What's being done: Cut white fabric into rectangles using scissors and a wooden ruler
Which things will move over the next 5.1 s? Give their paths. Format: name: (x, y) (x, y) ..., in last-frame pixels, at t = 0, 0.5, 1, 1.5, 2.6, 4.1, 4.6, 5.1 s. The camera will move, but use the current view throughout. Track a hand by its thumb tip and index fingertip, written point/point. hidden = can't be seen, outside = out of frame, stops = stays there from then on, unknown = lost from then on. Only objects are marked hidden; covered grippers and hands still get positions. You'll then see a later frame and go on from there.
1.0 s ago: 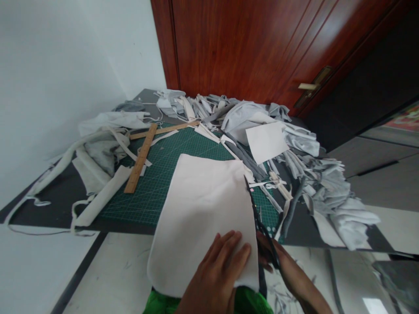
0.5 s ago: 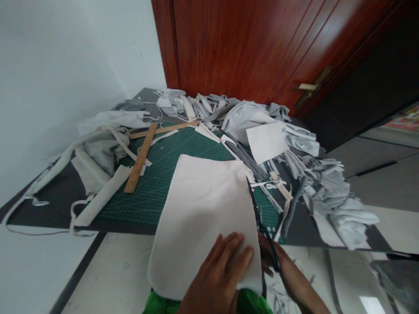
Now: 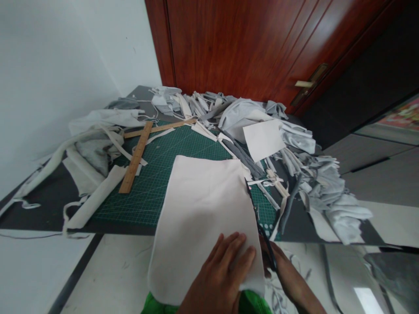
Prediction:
large white fabric piece: (206, 220) (207, 222) (209, 223) (209, 224) (210, 225) (208, 234) stops
black tailor's scissors: (260, 229) (262, 230) (262, 230) (263, 231) (265, 227) (263, 223) (279, 223) (268, 239)
left hand: (236, 281)/(253, 253) (238, 282)/(256, 254) (234, 285)/(257, 255) (235, 286)/(258, 256) (236, 288)/(258, 263) (242, 295)/(257, 280) (230, 308)/(258, 276) (232, 305)/(261, 276)
right hand: (258, 235)/(252, 255) (261, 237)/(250, 249) (263, 241)/(256, 248) (264, 241)/(258, 253) (265, 237)/(263, 259) (262, 234)/(268, 252) (280, 241)/(270, 258) (272, 260)/(276, 291)

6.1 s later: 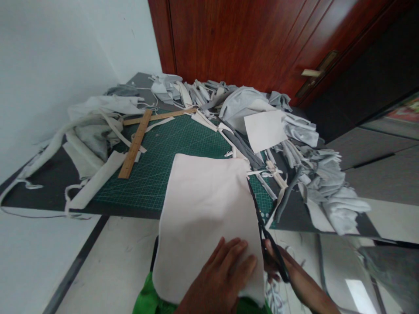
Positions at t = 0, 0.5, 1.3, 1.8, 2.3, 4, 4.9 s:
large white fabric piece: (209, 222) (210, 224) (211, 224) (212, 225) (212, 225) (213, 227) (213, 229)
left hand: (227, 285)/(253, 262) (226, 291)/(255, 264) (232, 291)/(258, 266) (234, 289)/(258, 265) (236, 290)/(259, 267) (238, 288)/(260, 270) (237, 287)/(259, 271)
right hand: (264, 241)/(267, 269) (264, 242)/(265, 269) (263, 241)/(252, 255) (266, 242)/(255, 254) unknown

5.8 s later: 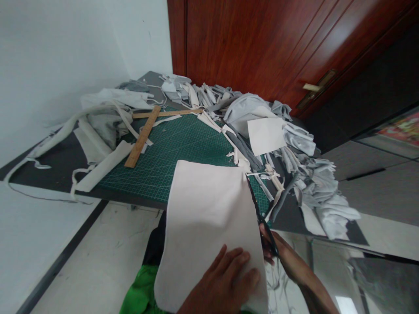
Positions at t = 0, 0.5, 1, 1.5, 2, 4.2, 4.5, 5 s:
large white fabric piece: (211, 229) (211, 234) (211, 235) (212, 237) (212, 236) (212, 214) (221, 210) (218, 207)
black tailor's scissors: (261, 218) (262, 220) (261, 221) (262, 222) (262, 222) (257, 226) (258, 227) (251, 221)
left hand: (248, 291)/(253, 274) (248, 296)/(254, 280) (249, 297)/(255, 282) (250, 299)/(256, 283) (248, 299)/(254, 284) (218, 220)/(229, 212) (228, 211)/(230, 205) (234, 190)/(231, 182)
right hand: (259, 226)/(264, 252) (258, 230)/(264, 254) (259, 230)/(266, 255) (260, 232)/(267, 256) (261, 235)/(265, 256) (270, 241)/(268, 233) (268, 242)/(265, 233) (265, 243)/(262, 234)

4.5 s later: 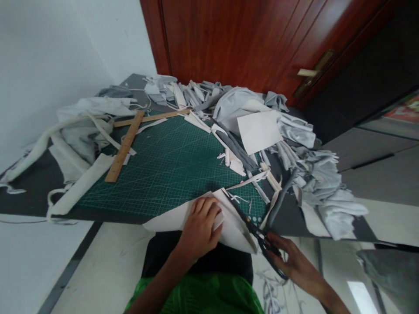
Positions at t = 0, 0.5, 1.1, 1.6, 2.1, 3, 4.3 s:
large white fabric piece: (213, 220) (208, 218) (206, 211) (191, 170) (174, 172) (182, 125) (200, 126)
black tailor's scissors: (256, 233) (248, 226) (249, 208) (269, 124) (258, 123) (238, 120) (241, 115)
left hand: (220, 221)/(222, 214) (225, 197)/(222, 188) (224, 175)/(223, 178) (182, 60)/(180, 72) (171, 93)/(160, 102) (185, 51)/(178, 77) (227, 74)/(218, 95)
right hand: (265, 250)/(264, 238) (262, 253)/(261, 240) (261, 237)/(262, 220) (245, 141)/(244, 150) unknown

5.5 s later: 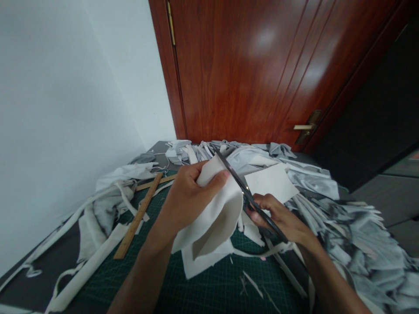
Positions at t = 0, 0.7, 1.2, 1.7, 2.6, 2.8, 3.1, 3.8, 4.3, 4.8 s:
large white fabric piece: (211, 221) (210, 221) (208, 219) (200, 229) (211, 242) (212, 257) (215, 260) stops
black tailor's scissors: (249, 194) (249, 194) (244, 190) (250, 200) (247, 200) (247, 200) (247, 200) (250, 201) (249, 199) (261, 202)
left hand: (228, 173)/(223, 183) (228, 172)/(221, 185) (216, 166)/(204, 177) (221, 141)/(204, 152) (175, 170)/(169, 184) (194, 187)/(188, 196) (191, 188)/(187, 199) (193, 191)/(190, 198) (191, 190)/(191, 195) (190, 190)/(190, 194)
right hand: (247, 215)/(263, 223) (245, 215)/(266, 223) (248, 194)/(261, 204) (254, 198)/(256, 197) (253, 211)/(259, 222) (246, 215)/(251, 224) (250, 214)/(251, 218) (262, 206)/(258, 203) (259, 205)/(261, 201) (277, 212)/(275, 206)

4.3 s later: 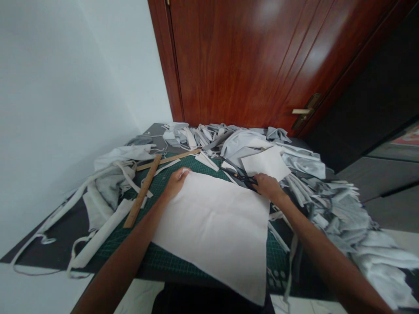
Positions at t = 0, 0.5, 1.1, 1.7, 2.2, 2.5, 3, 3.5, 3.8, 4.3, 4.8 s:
black tailor's scissors: (245, 178) (256, 180) (246, 183) (242, 183) (243, 184) (243, 185) (242, 185) (241, 185) (241, 185) (248, 178) (243, 176)
right hand: (253, 183)/(255, 180) (269, 188)/(267, 184) (258, 190)/(254, 183) (253, 189)/(251, 184) (252, 189)/(253, 186) (252, 190)/(254, 188) (250, 190)/(253, 189) (249, 189)/(254, 190) (249, 189)/(254, 190) (251, 183)/(256, 186) (250, 184)/(252, 183)

